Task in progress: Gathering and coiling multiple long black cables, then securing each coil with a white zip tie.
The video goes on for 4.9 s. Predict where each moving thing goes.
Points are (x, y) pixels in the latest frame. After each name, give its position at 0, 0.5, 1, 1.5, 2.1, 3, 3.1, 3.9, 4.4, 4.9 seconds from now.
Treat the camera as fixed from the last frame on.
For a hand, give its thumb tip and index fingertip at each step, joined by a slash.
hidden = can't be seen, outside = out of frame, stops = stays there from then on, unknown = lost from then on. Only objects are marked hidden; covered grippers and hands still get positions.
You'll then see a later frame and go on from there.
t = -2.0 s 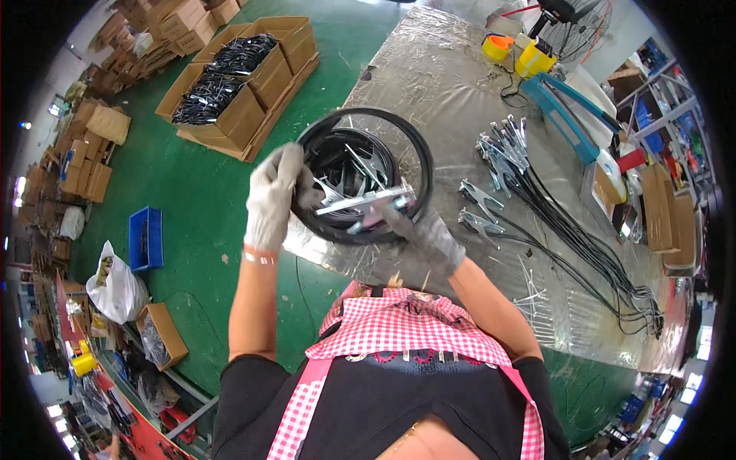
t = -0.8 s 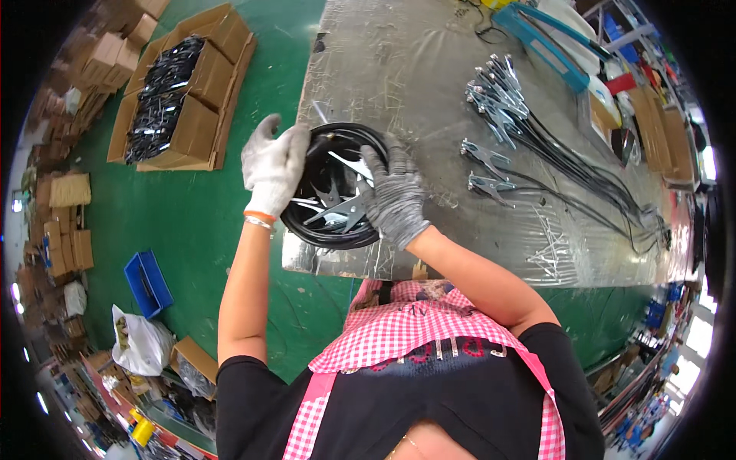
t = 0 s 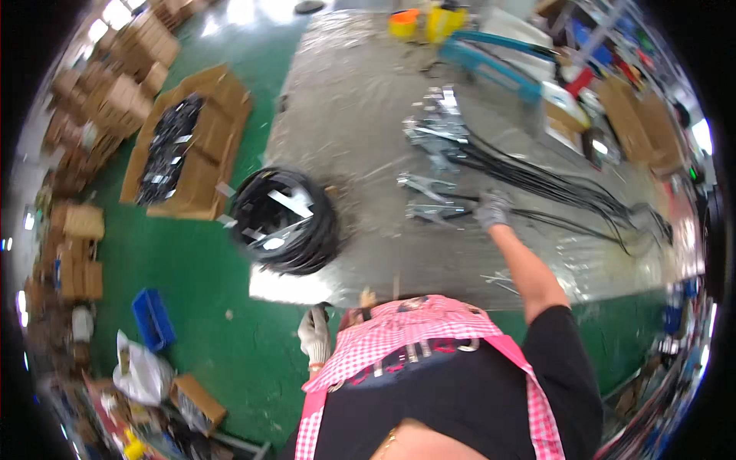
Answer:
black cable with metal clamp: (506, 210) (543, 232) (473, 247) (454, 189) (503, 185) (504, 243) (493, 246) (452, 252) stops
white zip tie: hidden hidden hidden hidden hidden hidden hidden hidden (474, 252) (458, 247)
left hand: (314, 305)/(322, 308) (443, 232)/(439, 230) (423, 193)/(425, 199) (349, 141)/(364, 163) (408, 147)/(413, 169) (457, 250)/(458, 242) (457, 244)/(453, 247) (455, 244)/(447, 261) (457, 268)/(454, 273) (454, 259)/(450, 242)
right hand: (470, 207)/(476, 198) (471, 228)/(467, 218) (433, 220)/(435, 214) (510, 235)/(508, 228) (508, 221)/(504, 217) (483, 236)/(483, 231) (490, 252)/(495, 244) (505, 239)/(507, 234) (458, 259)/(453, 251) (462, 258)/(463, 240)

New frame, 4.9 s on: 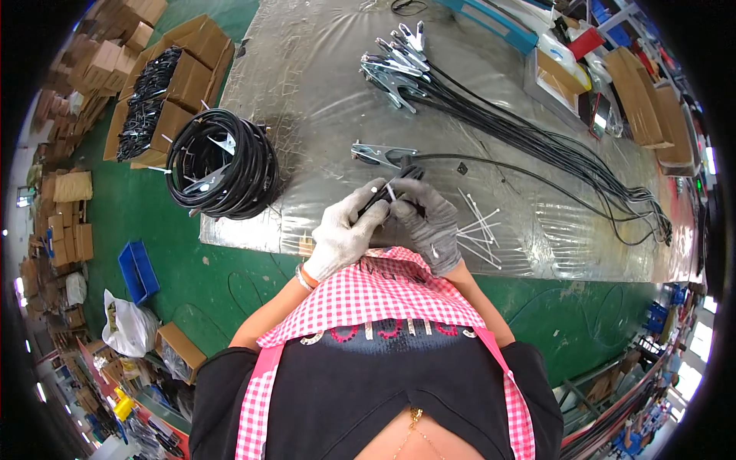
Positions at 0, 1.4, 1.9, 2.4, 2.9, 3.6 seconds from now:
black cable with metal clamp: (389, 198) (372, 196) (297, 156) (201, 134) (237, 156) (229, 27)
white zip tie: (391, 192) (375, 189) (283, 203) (179, 237) (243, 217) (255, 225)
left hand: (384, 207)/(384, 187) (357, 203)/(371, 187) (233, 212)/(232, 176) (121, 158)/(134, 144) (181, 159)/(180, 153) (230, 225)/(226, 223)
right hand: (392, 206)/(396, 185) (405, 174)/(394, 189) (316, 173)/(314, 176) (178, 118)/(207, 119) (220, 110)/(236, 101) (330, 168)/(333, 162)

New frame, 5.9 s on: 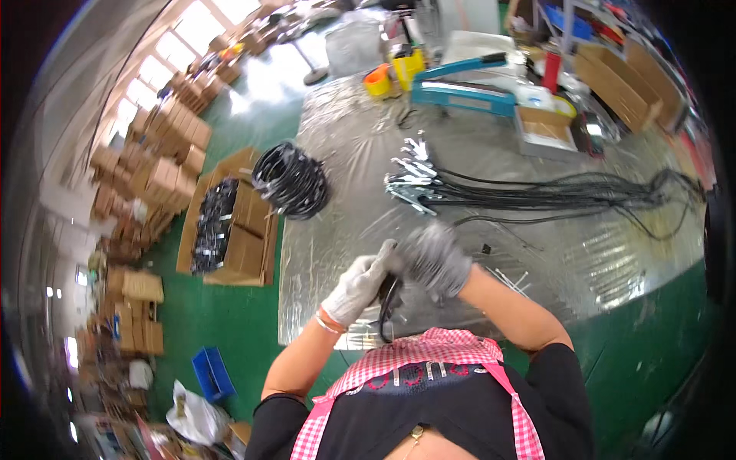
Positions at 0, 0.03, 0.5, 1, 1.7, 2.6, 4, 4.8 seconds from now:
black cable with metal clamp: (397, 282) (416, 284) (353, 297) (348, 285) (360, 304) (398, 293) (408, 283) (407, 288)
white zip tie: hidden hidden hidden hidden hidden hidden (398, 281) (411, 289)
left hand: (379, 252)/(379, 264) (375, 252)/(374, 264) (347, 255)/(355, 271) (314, 260)/(320, 252) (374, 287)/(384, 283) (393, 288)/(393, 301) (411, 297)/(413, 301) (418, 303)/(412, 290)
right hand: (406, 263)/(403, 251) (407, 252)/(404, 241) (388, 247)/(392, 234) (463, 270)/(468, 269) (396, 303)/(402, 296) (513, 280)/(515, 272) (427, 304)/(422, 293) (420, 292)/(415, 264)

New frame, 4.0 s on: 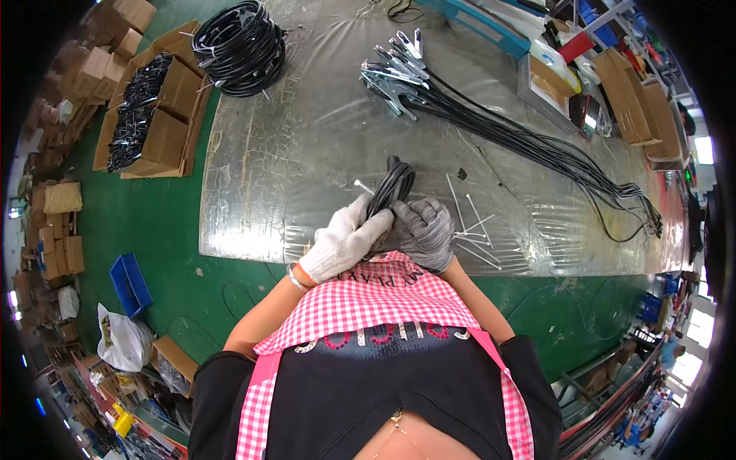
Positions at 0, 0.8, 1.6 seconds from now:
white zip tie: (366, 187) (388, 203) (389, 205)
left hand: (388, 214)/(385, 218) (393, 223)/(385, 203) (385, 217)/(384, 191)
right hand: (396, 223)/(395, 209) (399, 210)/(402, 173) (397, 215)/(402, 212)

